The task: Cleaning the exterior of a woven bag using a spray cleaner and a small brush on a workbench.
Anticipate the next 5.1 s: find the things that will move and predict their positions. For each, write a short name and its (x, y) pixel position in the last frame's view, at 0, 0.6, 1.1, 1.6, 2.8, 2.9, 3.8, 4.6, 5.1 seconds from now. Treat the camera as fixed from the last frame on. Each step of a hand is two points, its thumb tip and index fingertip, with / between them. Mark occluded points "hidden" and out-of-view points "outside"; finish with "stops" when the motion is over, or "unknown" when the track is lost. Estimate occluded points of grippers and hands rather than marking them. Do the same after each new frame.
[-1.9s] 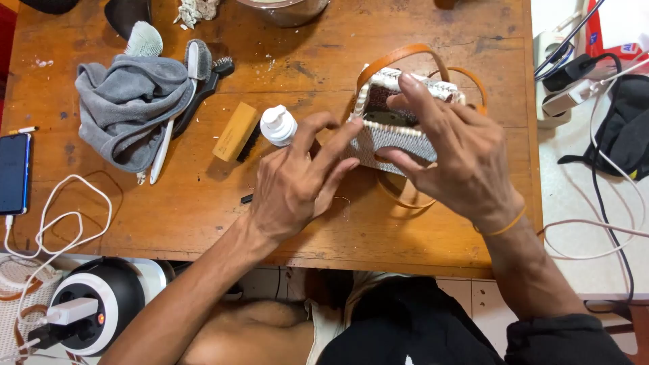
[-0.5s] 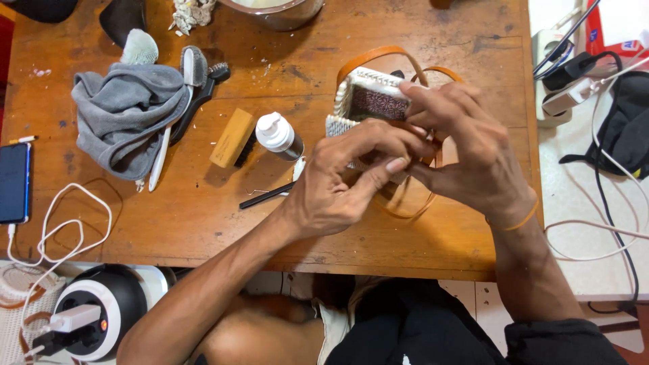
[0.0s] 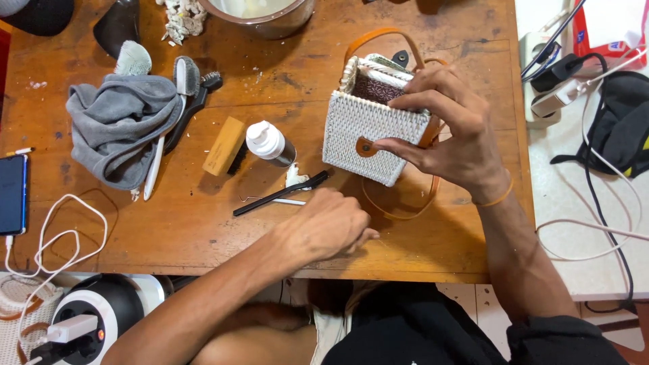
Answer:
white woven bag with tan leather straps: (377, 126) (367, 129) (368, 139) (366, 134) (358, 117) (360, 116) (394, 114) (415, 126) (404, 130)
left hand: (375, 237)/(342, 241) (364, 172)/(306, 89) (331, 138)/(329, 96) (331, 134)/(326, 97) (329, 134)/(314, 97) (329, 131)/(315, 96) (342, 155)/(338, 103) (370, 190)/(355, 126) (276, 182)/(236, 118)
right hand: (376, 144)/(392, 109) (377, 172)/(389, 110) (455, 78)/(455, 89) (429, 100)/(419, 124) (405, 111)/(397, 125) (411, 113)/(403, 124) (435, 112)/(404, 74) (448, 97)/(424, 80) (439, 82)/(371, 79)

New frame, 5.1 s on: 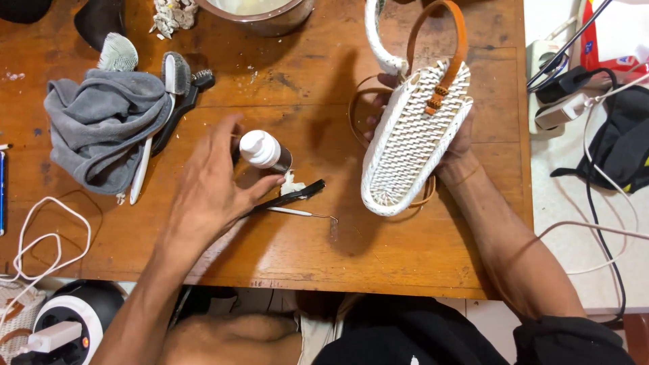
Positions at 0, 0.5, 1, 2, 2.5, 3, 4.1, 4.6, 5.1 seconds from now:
white woven bag with tan leather straps: (416, 134) (398, 115) (382, 153) (377, 148) (382, 143) (387, 137) (387, 125) (401, 116) (403, 113)
cleaner bottle with white pump top: (265, 152) (309, 139) (353, 125) (345, 99) (343, 123) (343, 135) (361, 140) (315, 175) (322, 179)
left hand: (278, 184)/(235, 114) (332, 163)/(289, 76) (360, 158)/(364, 65) (348, 135)/(378, 53) (350, 150)/(377, 89) (353, 157)/(379, 101) (364, 171)/(401, 109) (316, 200)/(345, 145) (325, 199)/(348, 151)
right hand: (458, 85)/(384, 76) (419, 62)/(370, 61) (407, 60)/(369, 63) (397, 82)/(373, 92) (409, 78)/(369, 81) (415, 82)/(365, 78) (411, 80)/(364, 77) (407, 68)/(362, 66) (412, 67)/(367, 62)

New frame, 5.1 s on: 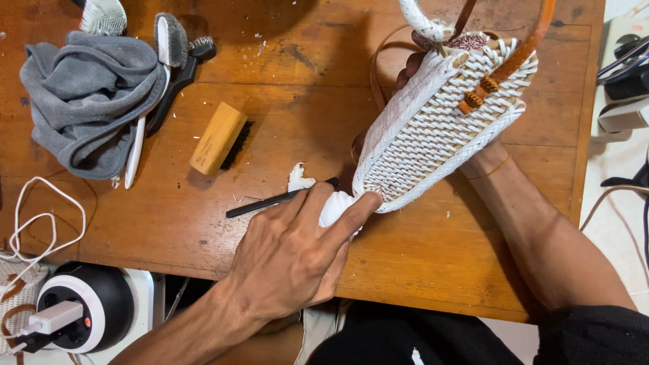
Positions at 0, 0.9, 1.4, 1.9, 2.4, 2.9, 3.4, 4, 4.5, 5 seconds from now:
white woven bag with tan leather straps: (442, 122) (449, 123) (435, 119) (430, 122) (435, 113) (434, 115) (428, 115) (438, 103) (439, 115) (439, 112)
cleaner bottle with white pump top: (338, 214) (275, 133) (282, 133) stops
slim black toothbrush: (280, 199) (280, 199) (287, 198) (270, 226) (260, 234) outside outside outside outside outside
left hand: (340, 233)/(372, 184) (306, 158)/(267, 90) (290, 197)/(281, 183) (299, 221)/(324, 197) (279, 236)/(313, 190) (208, 32)/outside outside (231, 0)/outside (224, 39)/outside (212, 28)/outside
right hand: (463, 65)/(403, 51) (472, 62)/(405, 45) (492, 65)/(420, 41) (500, 74)/(427, 51) (498, 80)/(439, 43) (501, 69)/(454, 30) (511, 50)/(461, 32) (503, 55)/(454, 21) (508, 66)/(446, 21) (499, 64)/(442, 23)

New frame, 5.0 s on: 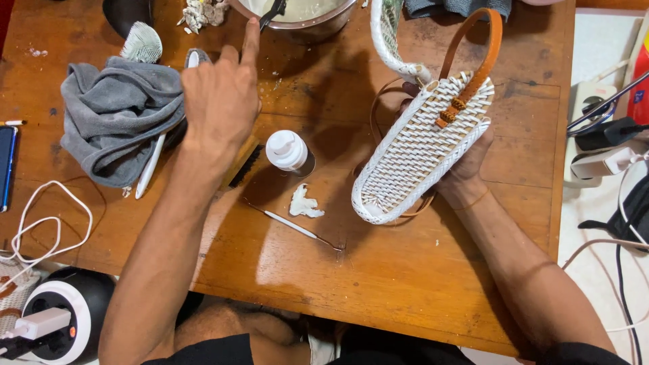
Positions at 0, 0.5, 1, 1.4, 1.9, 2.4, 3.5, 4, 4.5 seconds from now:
white woven bag with tan leather straps: (423, 148) (425, 150) (422, 147) (424, 143) (432, 145) (425, 148) (436, 145) (436, 144) (433, 149)
slim black toothbrush: (258, 30) (267, 41) (224, 27) (249, 35) (296, 70) (329, 216) (291, 226) (295, 218) (296, 210)
left hand: (242, 69)/(249, 16) (248, 85)/(253, 29) (232, 25)/outside (251, 38)/(253, 31) (297, 83)/(300, 59) (315, 231)/(350, 191) (319, 235)/(336, 210) (302, 238)/(343, 210) (318, 226)/(338, 211)
right hand: (468, 114)/(425, 81) (476, 114)/(434, 74) (473, 111)/(435, 79) (473, 107)/(433, 84) (483, 113)/(430, 77) (488, 129)/(414, 86) (496, 119)/(446, 90) (501, 126)/(444, 84) (493, 119)/(439, 89)

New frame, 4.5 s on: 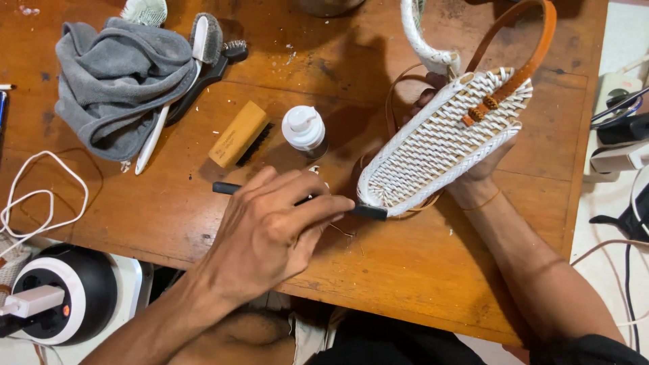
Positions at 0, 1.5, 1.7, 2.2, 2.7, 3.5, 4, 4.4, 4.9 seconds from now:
white woven bag with tan leather straps: (444, 142) (430, 145) (428, 141) (431, 143) (427, 150) (436, 148) stops
slim black toothbrush: (300, 201) (294, 187) (293, 180) (293, 185) (300, 199) (301, 193) (292, 203) (281, 196) (284, 194)
left hand: (323, 219)/(347, 205) (326, 207)/(344, 193) (323, 201)/(339, 188) (312, 205)/(339, 192) (315, 229)/(346, 208) (314, 220)/(348, 197) (324, 222)/(345, 203) (322, 211)/(335, 195) (328, 208)/(340, 195)
right hand: (511, 114)/(456, 77) (480, 109)/(452, 75) (486, 108)/(447, 80) (480, 109)/(445, 78) (481, 117)/(439, 79) (497, 116)/(442, 78) (490, 112)/(439, 80) (484, 109)/(445, 75) (482, 111)/(443, 82)

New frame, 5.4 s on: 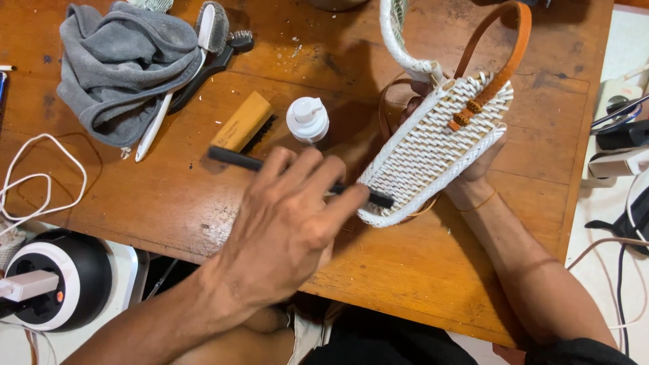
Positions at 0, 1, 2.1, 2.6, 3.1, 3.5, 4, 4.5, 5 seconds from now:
white woven bag with tan leather straps: (434, 148) (425, 150) (426, 153) (420, 150) (409, 154) (407, 158) (419, 157) (422, 157) (424, 158)
slim black toothbrush: (301, 177) (291, 168) (293, 177) (286, 178) (283, 184) (310, 189) (311, 183) (308, 190) (296, 181)
left hand: (335, 196)/(352, 190) (335, 194)/(343, 190) (338, 207)/(346, 193) (333, 207)/(345, 188) (331, 211)/(343, 189) (343, 223)/(363, 206) (342, 214)/(362, 197) (345, 222)/(367, 203) (334, 224)/(345, 216)
right hand: (487, 115)/(446, 80) (482, 121)/(427, 76) (486, 117)/(438, 80) (480, 115)/(439, 84) (469, 117)/(440, 98) (470, 110)/(449, 108) (474, 115)/(439, 75) (482, 117)/(440, 71) (478, 118)/(445, 77)

